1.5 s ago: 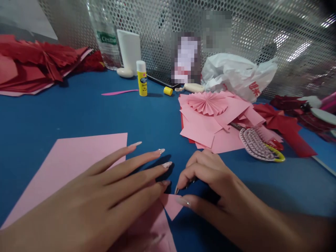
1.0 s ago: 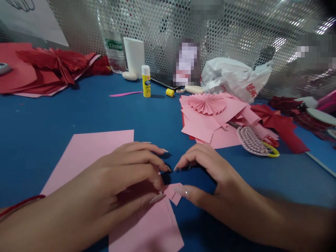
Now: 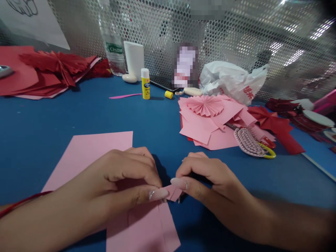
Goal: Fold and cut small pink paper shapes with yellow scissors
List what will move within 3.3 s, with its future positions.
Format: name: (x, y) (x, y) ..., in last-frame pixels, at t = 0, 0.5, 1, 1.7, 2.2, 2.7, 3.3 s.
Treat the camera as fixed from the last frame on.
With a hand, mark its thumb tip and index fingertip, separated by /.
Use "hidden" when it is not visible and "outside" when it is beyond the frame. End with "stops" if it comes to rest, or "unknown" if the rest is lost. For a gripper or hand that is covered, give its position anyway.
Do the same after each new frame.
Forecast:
small folded pink paper triangle: (172, 192) (173, 203) (194, 197) (186, 153) (175, 135) (189, 141) hidden
yellow and red handled scissors: (264, 148) (264, 148) (264, 148) (263, 147) outside hidden (283, 191)
pink vented hairbrush: (249, 142) (249, 142) (249, 142) (251, 138) (249, 150) stops
left hand: (167, 192)/(162, 214) (171, 201)/(167, 213) (201, 195)/(186, 200) (195, 158)/(181, 162) (177, 138)/(176, 138) unknown
right hand: (173, 179)/(178, 199) (169, 189)/(180, 199) (178, 175)/(197, 193) (250, 139)/(246, 134) outside unknown

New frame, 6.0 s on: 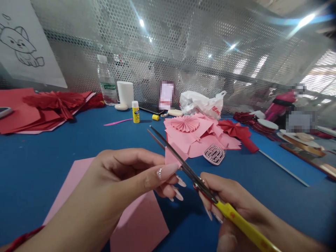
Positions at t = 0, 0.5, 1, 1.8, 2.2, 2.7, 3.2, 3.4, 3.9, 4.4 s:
small folded pink paper triangle: (175, 156) (175, 157) (175, 159) (176, 160) (176, 160) (176, 161) (176, 161) (176, 161) (176, 163) (174, 165)
left hand: (180, 166)/(177, 175) (176, 165)/(175, 176) (170, 169)/(169, 175) (171, 169)/(170, 177) (169, 170)/(168, 175) (171, 169)/(170, 174) (171, 170)/(171, 177) (170, 173)/(170, 177) (170, 172)/(172, 177) (175, 167)/(177, 175)

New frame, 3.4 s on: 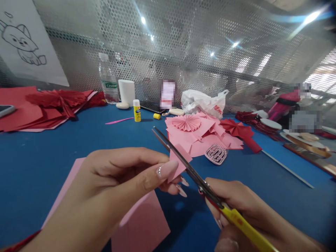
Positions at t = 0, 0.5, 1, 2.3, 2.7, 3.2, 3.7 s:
small folded pink paper triangle: (178, 160) (179, 162) (176, 164) (172, 176) (179, 187) stops
yellow and red handled scissors: (211, 195) (211, 195) (211, 192) (200, 138) (201, 136) (195, 142) (194, 144)
small pink paper square: hidden hidden hidden hidden hidden (142, 226) (152, 206)
left hand: (172, 172)/(172, 176) (172, 171)/(174, 177) (178, 166)/(179, 175) (175, 183)/(171, 185) (173, 173)/(173, 169) (135, 235)/(150, 212) (151, 204)/(147, 198)
right hand: outside/(223, 220) (199, 251)/(223, 224) (200, 248)/(222, 224) (203, 143)/(205, 144) (202, 140)/(204, 139) (199, 147)/(200, 136) (197, 147)/(200, 139)

